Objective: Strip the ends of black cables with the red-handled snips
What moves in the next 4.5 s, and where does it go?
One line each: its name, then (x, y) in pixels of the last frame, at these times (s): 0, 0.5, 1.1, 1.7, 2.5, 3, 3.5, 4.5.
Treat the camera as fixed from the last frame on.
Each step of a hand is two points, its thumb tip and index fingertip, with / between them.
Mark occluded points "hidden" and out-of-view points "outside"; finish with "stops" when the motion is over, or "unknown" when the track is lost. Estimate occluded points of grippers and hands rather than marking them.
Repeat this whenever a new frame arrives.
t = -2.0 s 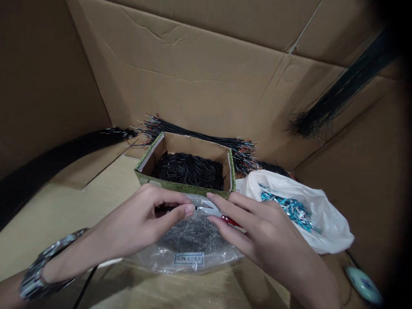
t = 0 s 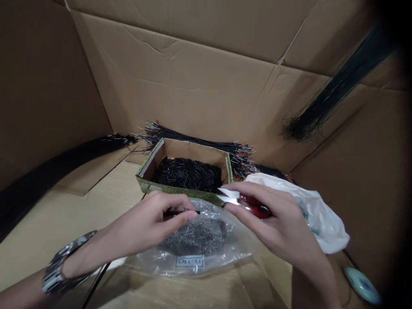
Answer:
red-handled snips: (243, 202) (248, 284) (251, 280) (245, 193) (255, 206) (247, 224) (251, 237) (261, 251)
black cable: (135, 236) (147, 266) (148, 246) (157, 257) (158, 244) (155, 253) (162, 264) (162, 239)
left hand: (198, 215)/(192, 224) (204, 266)/(203, 287) (200, 255)/(189, 262) (199, 240)/(200, 244) (200, 219)/(204, 241) (198, 221)/(203, 247) (196, 238)/(192, 278) (198, 224)/(202, 247)
right hand: (226, 210)/(221, 194) (222, 289)/(207, 286) (213, 275)/(211, 270) (222, 189)/(225, 196) (246, 206)/(245, 215) (220, 214)/(215, 220) (221, 232)/(209, 228) (216, 220)/(210, 218)

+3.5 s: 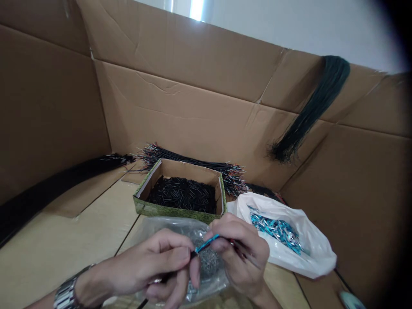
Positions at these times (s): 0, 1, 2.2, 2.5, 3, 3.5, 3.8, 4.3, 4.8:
red-handled snips: (238, 249) (247, 262) (240, 231) (234, 226) (230, 226) (232, 234) (228, 228) (224, 232) (219, 227)
black cable: (164, 277) (164, 256) (170, 247) (165, 242) (167, 239) (164, 253) (165, 249) (167, 257) (154, 268)
left hand: (193, 252)/(190, 294) (195, 240)/(198, 265) (196, 239)/(198, 243) (192, 229)/(193, 236) (190, 231)/(192, 237) (194, 225)/(195, 243) (195, 229)/(191, 242) (194, 234)/(192, 247) (183, 216)/(184, 225)
right hand: (214, 246)/(204, 242) (210, 236)/(206, 234) (210, 221)/(219, 243) (211, 218)/(212, 230) (206, 218)/(209, 230) (209, 225)/(211, 231) (203, 223)/(204, 227) (199, 233)/(203, 228) (205, 233)/(196, 227)

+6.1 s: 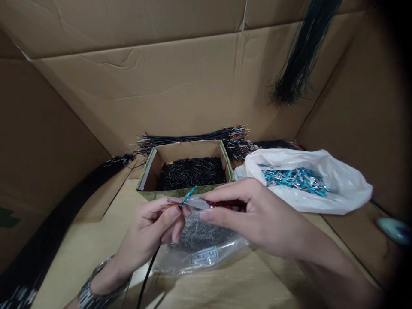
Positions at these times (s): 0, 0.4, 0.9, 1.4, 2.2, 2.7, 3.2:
red-handled snips: (216, 204) (220, 179) (217, 203) (216, 204) (296, 151) (316, 168) (295, 298)
black cable: (154, 256) (160, 249) (162, 238) (159, 242) (168, 245) (154, 233) (113, 252)
left hand: (179, 206)/(189, 217) (177, 204)/(187, 221) (193, 216)/(193, 238) (187, 214)/(189, 217) (189, 212)/(198, 226) outside outside
right hand: (198, 213)/(195, 227) (195, 193)/(195, 180) (190, 210)/(193, 206) (210, 207)/(193, 203) (270, 151)/(267, 152) (302, 163)/(302, 164) (277, 299)/(244, 279)

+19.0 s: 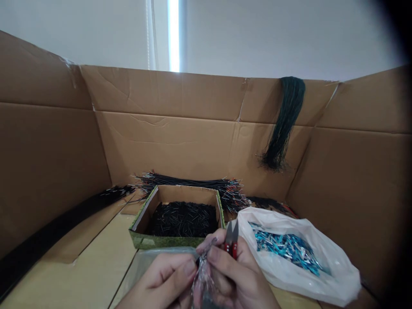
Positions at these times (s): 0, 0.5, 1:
red-handled snips: (231, 243) (221, 241) (231, 275)
left hand: (197, 261)/(194, 306) (197, 268)/(203, 282) (192, 260)/(205, 258)
right hand: (207, 245)/(202, 251) (203, 241)/(199, 239) (204, 254)/(205, 254)

